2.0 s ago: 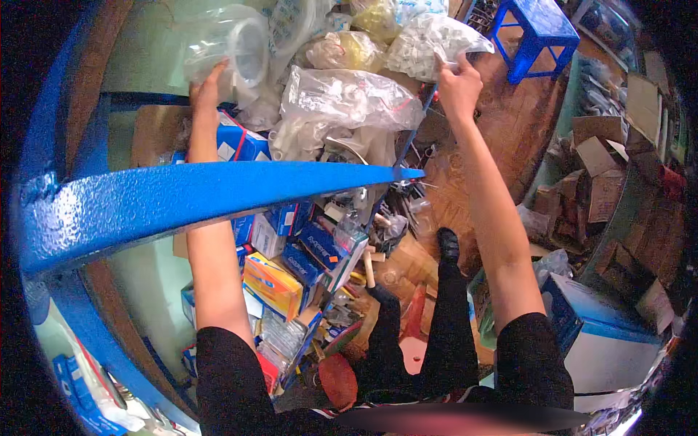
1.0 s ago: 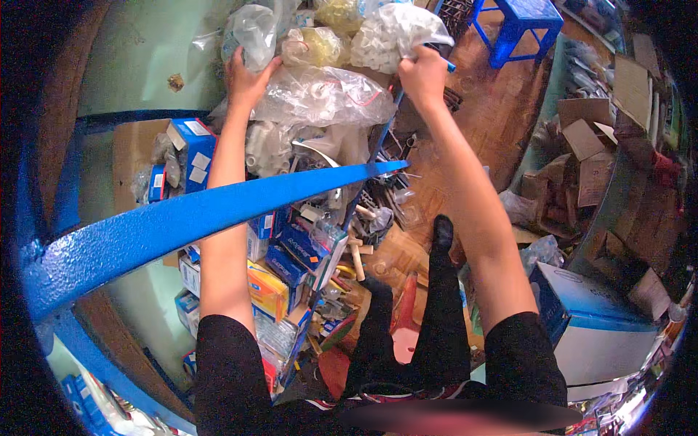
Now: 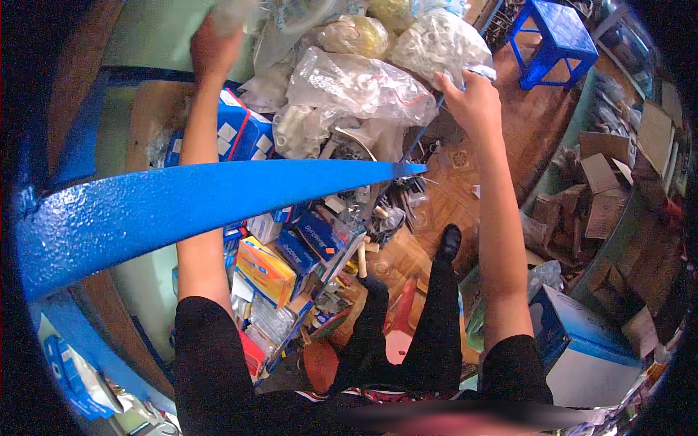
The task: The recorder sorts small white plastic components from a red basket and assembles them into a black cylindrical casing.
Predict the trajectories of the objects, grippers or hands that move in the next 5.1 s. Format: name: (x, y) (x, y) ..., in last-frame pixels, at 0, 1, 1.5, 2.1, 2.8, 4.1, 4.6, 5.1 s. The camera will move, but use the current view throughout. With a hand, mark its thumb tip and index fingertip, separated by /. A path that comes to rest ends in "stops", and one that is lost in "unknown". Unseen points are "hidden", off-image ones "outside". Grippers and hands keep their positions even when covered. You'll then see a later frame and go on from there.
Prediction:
clear plastic bag with white coils: (249, 13) outside outside (308, 39) (296, 57) stops
left hand: (241, 19)/(228, 11) outside outside (291, 96)/(282, 69) (174, 300)/(231, 203) (251, 180)/(267, 193) (255, 192)/(258, 179) (259, 163)/(241, 149)
right hand: (439, 77)/(461, 81) (363, 166)/(372, 149) (361, 163)/(371, 144) (355, 165)/(365, 142) (435, 93)/(455, 55) outside outside outside

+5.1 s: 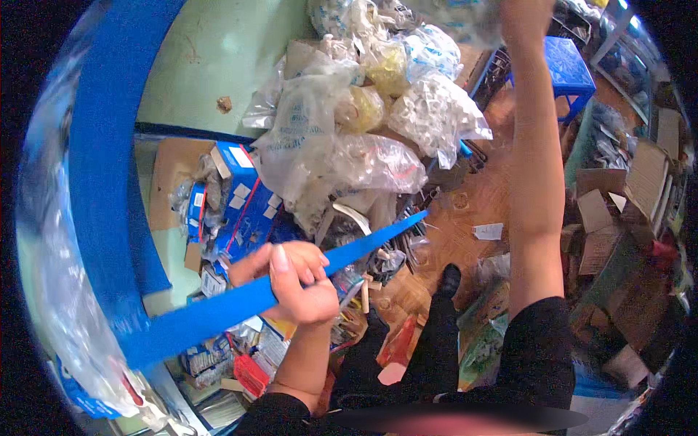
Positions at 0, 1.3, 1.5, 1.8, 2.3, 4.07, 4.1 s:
blue-printed MPE bag of white pipe elbows: (458, 16) (453, 291) (461, 294) (444, 311) (366, 343) (265, 356) (264, 355)
right hand: outside (496, 316)/(496, 293) (503, 324)/(505, 303) (489, 349)/(487, 316) (394, 378)/(405, 350) (285, 361)/(283, 352) (283, 359)/(278, 349)

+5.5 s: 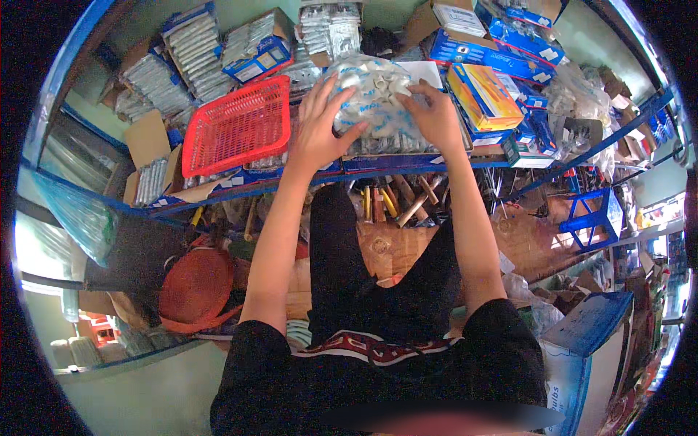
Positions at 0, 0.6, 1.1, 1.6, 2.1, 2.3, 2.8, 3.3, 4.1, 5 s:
blue-printed MPE bag of white pipe elbows: (373, 98) (353, 89) (364, 111) stops
black cloth: (380, 41) (380, 41) (386, 39) (445, 54) (475, 77) (413, 72) (395, 80) (396, 85) (397, 91) (400, 86)
white plastic pipe elbow: hidden (338, 107) (348, 111) (332, 107) (369, 52) (386, 54) (374, 77) (386, 68) (372, 56) (382, 75)
left hand: (361, 126)/(349, 89) (341, 120)/(338, 108) (351, 119)/(346, 110) (335, 115)/(329, 107) (366, 62)/(372, 58) (381, 65)/(383, 63) (372, 79)/(377, 79) (382, 68)/(388, 57) (362, 57)/(371, 48) (374, 76)/(386, 66)
right hand: (396, 101)/(406, 94) (354, 115)/(348, 99) (375, 48)/(389, 38) (501, 17)/(484, 6) (490, 62)/(500, 60) (410, 65)/(419, 50) (382, 81)/(399, 60) (384, 92)/(397, 77) (382, 86)/(401, 83) (375, 88)/(391, 62)

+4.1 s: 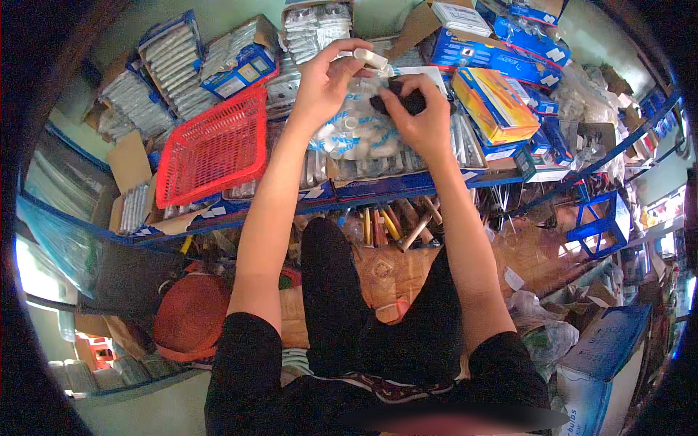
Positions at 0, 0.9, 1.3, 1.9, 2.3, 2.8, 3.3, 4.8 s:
black cloth: (401, 100) (406, 94) (403, 91) (402, 99) (404, 97) (425, 86) (425, 89) (409, 94)
white plastic pipe elbow: (371, 59) (384, 81) (383, 77) (374, 68) (375, 73) (370, 61) (386, 79) (386, 82)
left hand: (359, 60)/(370, 49) (374, 82)/(388, 70) (376, 75)/(380, 69) (363, 58)/(366, 58) (368, 63)/(367, 65) (367, 59)/(370, 54) (376, 88)/(387, 63) (377, 85)/(378, 85)
right hand: (384, 94)/(406, 90) (376, 97)/(393, 66) (376, 94)/(395, 62) (386, 93)/(395, 70) (377, 99)/(382, 68) (412, 75)/(430, 64) (405, 78)/(428, 72) (396, 84)/(396, 75)

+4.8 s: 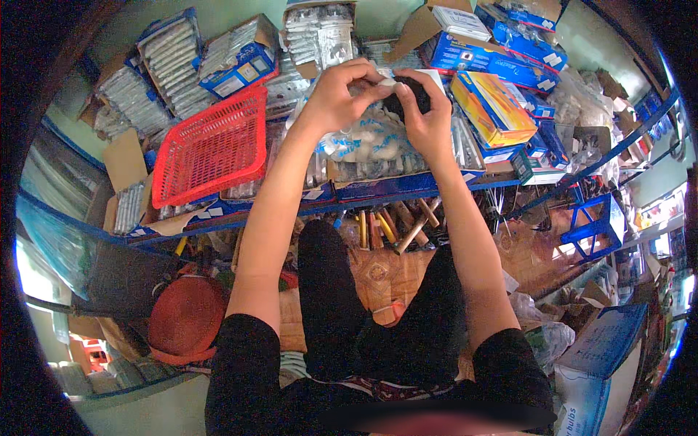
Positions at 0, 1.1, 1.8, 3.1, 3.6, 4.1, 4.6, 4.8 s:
left hand: (377, 87)/(378, 86) (382, 79)/(385, 67) (382, 79)/(377, 72) (384, 99)/(378, 80) (380, 91)/(397, 62) (374, 82)/(379, 51) (373, 82)/(378, 70) (376, 80)/(375, 70)
right hand: (397, 86)/(396, 77) (396, 84)/(398, 76) (396, 84)/(401, 78) (392, 93)/(393, 86) (404, 83)/(416, 75) (393, 87)/(403, 76) (394, 90)/(400, 84) (398, 90)/(400, 84)

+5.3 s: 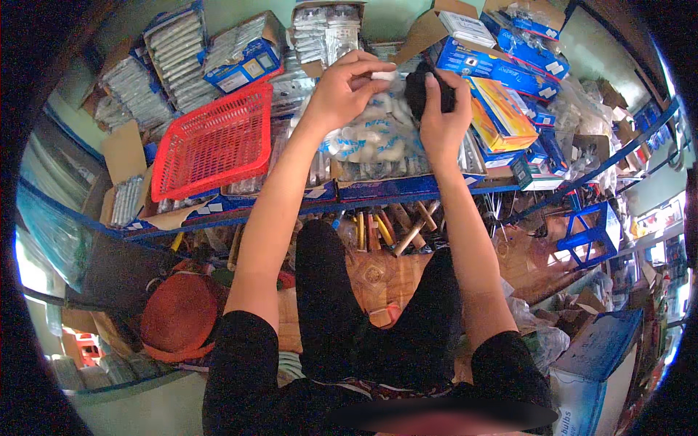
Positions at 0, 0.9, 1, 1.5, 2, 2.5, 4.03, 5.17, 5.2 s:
black cloth: (429, 93) (459, 91) (474, 93) (442, 105) (438, 105) (445, 102) (430, 72) (431, 80) (430, 81)
white plastic pipe elbow: (383, 75) (379, 67) (377, 70) (360, 75) (218, 157) (233, 156) stops
left hand: (383, 83)/(389, 69) (369, 60)/(378, 56) (366, 61)/(372, 57) (328, 67)/(326, 56) (224, 147)/(219, 141) (407, 105)/(405, 91) (409, 59)/(413, 54) (420, 62)/(423, 60) (418, 61)/(421, 59)
right hand: (424, 80)/(431, 76) (486, 74)/(487, 69) (499, 76)/(503, 69) (439, 110)/(450, 87) (433, 110)/(443, 84) (440, 105)/(446, 84) (411, 70)/(422, 57) (416, 75)/(428, 69) (415, 76)/(426, 69)

